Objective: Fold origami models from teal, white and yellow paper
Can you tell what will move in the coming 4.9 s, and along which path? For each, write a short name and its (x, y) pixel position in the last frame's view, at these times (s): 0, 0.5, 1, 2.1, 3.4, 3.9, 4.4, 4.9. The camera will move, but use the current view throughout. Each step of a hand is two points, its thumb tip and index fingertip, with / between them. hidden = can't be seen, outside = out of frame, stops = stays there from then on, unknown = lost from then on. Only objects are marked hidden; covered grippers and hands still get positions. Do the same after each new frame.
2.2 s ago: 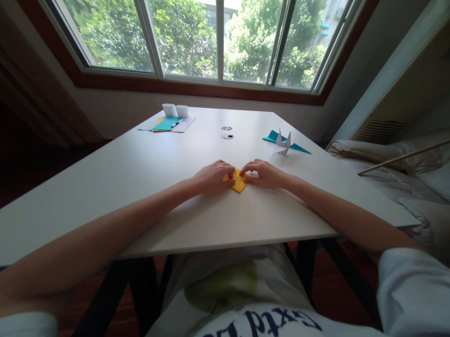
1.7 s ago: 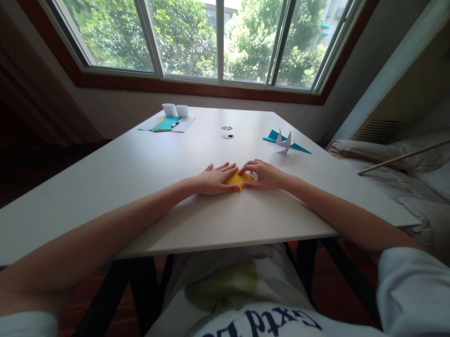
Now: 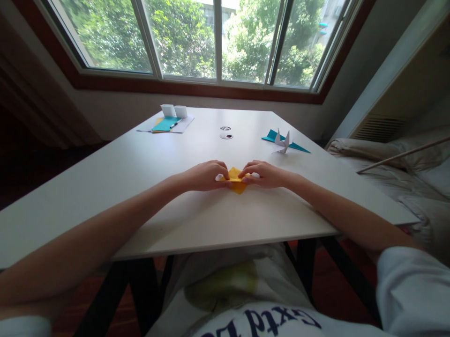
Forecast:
folded yellow paper: (236, 181) (238, 180) (238, 182) (238, 183) (241, 185) (237, 184) (237, 165) (242, 166)
left hand: (232, 185)/(230, 184) (228, 176)/(231, 176) (227, 176)/(233, 176) (228, 178)/(234, 180) (229, 181)/(235, 176) (233, 176)/(234, 161) (231, 161)/(226, 158) (234, 165)/(227, 162)
right hand: (243, 181)/(239, 180) (245, 174)/(240, 174) (244, 176)/(237, 169) (244, 175)/(238, 176) (242, 183)/(244, 178) (241, 179)/(241, 171) (241, 163)/(247, 151) (241, 163)/(239, 162)

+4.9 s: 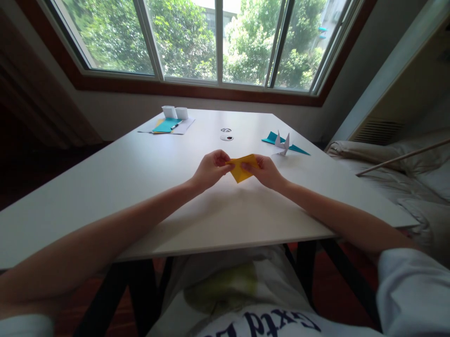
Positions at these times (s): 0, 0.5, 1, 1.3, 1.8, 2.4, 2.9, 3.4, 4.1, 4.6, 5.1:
folded yellow paper: (243, 168) (243, 175) (238, 177) stops
left hand: (235, 167)/(228, 164) (238, 178)/(238, 176) (235, 188)/(231, 187) (231, 184)/(231, 185) (228, 184)/(231, 184) (229, 180)/(231, 181) (230, 177)/(232, 176) (232, 178)/(232, 180) (232, 174)/(233, 175) (231, 175)/(232, 175) (232, 177)/(235, 180)
right hand: (242, 165)/(240, 164) (243, 178)/(241, 176) (243, 188)/(239, 184) (243, 182)/(239, 184) (244, 178)/(241, 180) (245, 181)/(242, 182) (245, 175)/(241, 176) (246, 176)/(242, 178) (245, 174)/(240, 174) (242, 176)/(237, 174) (241, 177)/(237, 176)

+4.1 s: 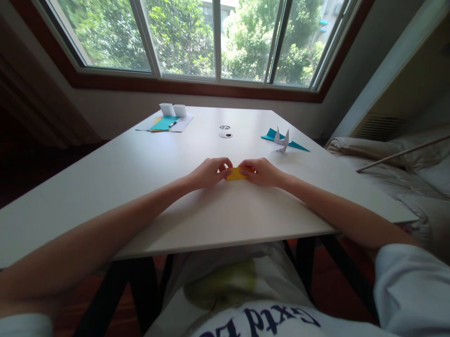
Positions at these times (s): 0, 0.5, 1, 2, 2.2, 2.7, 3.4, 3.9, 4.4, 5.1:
left hand: (230, 171)/(231, 172) (229, 172)/(230, 172) (231, 174)/(234, 177) (228, 181)/(239, 182) (230, 180)/(239, 181) (231, 180)/(238, 181) (229, 181)/(238, 182) (229, 182)/(236, 182) (230, 181)/(234, 182) (226, 181)/(228, 184)
right hand: (243, 171)/(238, 171) (241, 173)/(235, 172) (240, 174)/(235, 173) (240, 180)/(235, 177) (239, 179)/(234, 176) (238, 178)/(234, 175) (240, 176)/(236, 177) (240, 177)/(235, 176) (243, 177)/(235, 177) (248, 176)/(240, 175)

